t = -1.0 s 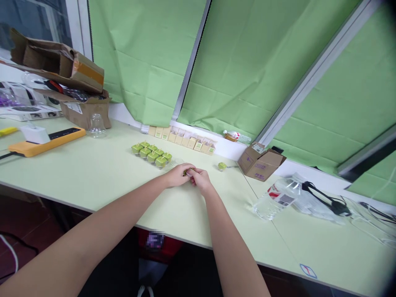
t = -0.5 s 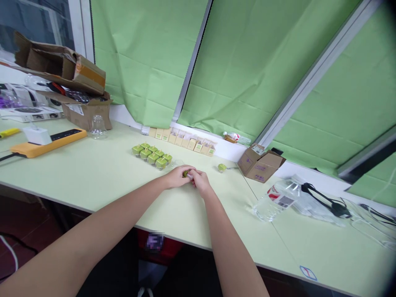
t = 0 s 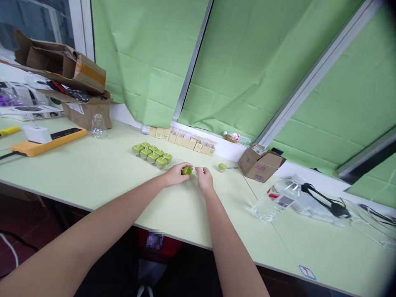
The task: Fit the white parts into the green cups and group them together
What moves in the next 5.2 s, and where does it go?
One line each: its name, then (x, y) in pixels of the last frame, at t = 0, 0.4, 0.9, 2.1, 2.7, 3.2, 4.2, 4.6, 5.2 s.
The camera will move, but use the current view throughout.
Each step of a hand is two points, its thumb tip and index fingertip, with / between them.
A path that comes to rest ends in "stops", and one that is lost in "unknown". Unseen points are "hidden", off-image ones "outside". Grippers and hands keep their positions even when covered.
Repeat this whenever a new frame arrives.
left hand: (190, 177)/(193, 168) (191, 177)/(192, 166) (190, 175)/(191, 164) (191, 176)/(196, 165) (192, 175)/(196, 165) (190, 175)/(191, 166) (189, 177)/(188, 168) (190, 176)/(188, 169) (186, 182)/(186, 174)
right hand: (197, 169)/(197, 172) (193, 174)/(197, 177) (195, 168)/(194, 171) (190, 171)/(189, 171) (192, 170)/(192, 172) (199, 168)/(197, 169) (194, 167)/(194, 166) (194, 168)/(193, 169) (193, 178)/(190, 176)

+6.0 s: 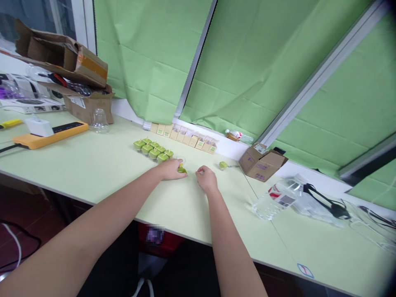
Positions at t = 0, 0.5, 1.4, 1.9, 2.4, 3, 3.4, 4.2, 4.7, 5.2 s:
left hand: (187, 176)/(183, 168) (189, 178)/(188, 160) (189, 178)/(186, 166) (187, 159)/(177, 164) (192, 163)/(189, 147) (190, 162)/(179, 167) (181, 163)/(184, 169) (188, 178)/(187, 169) (189, 174)/(193, 169) (187, 174)/(194, 170)
right hand: (199, 173)/(198, 173) (200, 166)/(200, 167) (201, 169)/(204, 171) (207, 173)/(209, 173) (206, 173)/(201, 173) (194, 177)/(197, 178) (196, 174)/(197, 174) (197, 171)/(195, 172) (192, 170)/(190, 169) (190, 171)/(186, 171)

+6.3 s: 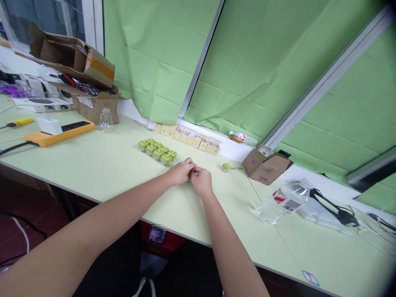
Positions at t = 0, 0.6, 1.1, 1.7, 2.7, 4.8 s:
green plastic cup: (190, 173) (190, 171) (189, 168) (192, 167) (197, 165) (188, 151)
left hand: (189, 173)/(196, 172) (188, 174)/(197, 173) (190, 171)/(196, 168) (192, 171)/(198, 165) (194, 164)/(193, 167) (221, 178)/(225, 178)
right hand: (194, 173)/(188, 173) (193, 172)/(189, 174) (194, 168)/(191, 167) (192, 166)/(193, 165) (195, 165)/(197, 163) (188, 154)/(189, 151)

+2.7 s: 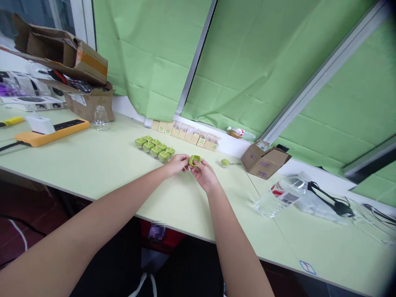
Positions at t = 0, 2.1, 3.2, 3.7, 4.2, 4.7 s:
green plastic cup: (195, 161) (184, 147) (193, 167) (191, 164) (187, 161) (187, 164)
left hand: (192, 161)/(191, 164) (219, 173)/(223, 173) (198, 173)/(199, 161) (196, 170)/(196, 161) (193, 166)/(191, 158) (191, 169)/(191, 162)
right hand: (193, 161)/(195, 159) (185, 149)/(186, 147) (218, 161)/(216, 169) unknown

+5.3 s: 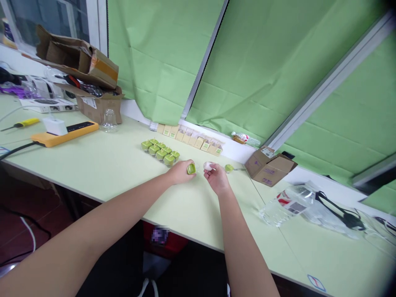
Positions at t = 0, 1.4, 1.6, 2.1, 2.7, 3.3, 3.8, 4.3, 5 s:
small white insert: (208, 167) (192, 170) (191, 170) (191, 172) (190, 170) (190, 170) (193, 170) (192, 169) (193, 166)
left hand: (195, 175)/(195, 167) (191, 176)/(193, 171) (191, 175)/(192, 171) (191, 177)/(192, 173) (192, 176)/(192, 172) (191, 176)/(193, 172) (198, 178)/(198, 172) (200, 175)/(198, 170) (200, 172)/(197, 155)
right hand: (211, 165)/(208, 164) (191, 172)/(191, 166) (190, 171)/(191, 168) (189, 173)/(191, 170) (190, 171)/(191, 169) (188, 171)/(193, 166) (198, 166)/(197, 168) (197, 167)/(194, 170) (201, 163)/(200, 167)

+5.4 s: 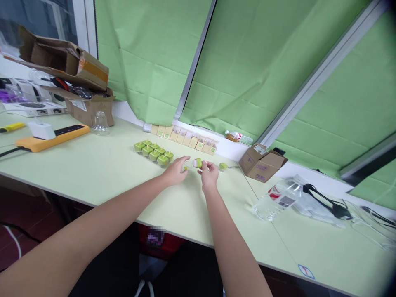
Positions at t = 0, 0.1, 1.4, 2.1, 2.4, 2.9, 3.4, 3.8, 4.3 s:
green plastic cup: (199, 163) (201, 163) (186, 171) (186, 169) (182, 163) (176, 160) stops
green plastic cup: (223, 167) (223, 167) (223, 167) (223, 167) (223, 167) (223, 167) (223, 167) (209, 169) (188, 173)
small green lid: (186, 168) (185, 169) (186, 170) (186, 167) (182, 162) (176, 158) stops
left hand: (187, 172)/(191, 158) (185, 173)/(190, 163) (191, 177)/(191, 168) (189, 171)/(186, 168) (184, 164)/(181, 163) (192, 175)/(188, 170) (196, 181)/(194, 183) (195, 182)/(196, 183) (193, 178)/(192, 166)
right hand: (203, 161)/(204, 164) (206, 161)/(206, 164) (189, 168)/(188, 169) (192, 165)/(192, 167) (192, 166)/(191, 169) (197, 165)/(196, 168) (212, 167)/(215, 165) (219, 164)/(217, 162) (191, 168)/(190, 166)

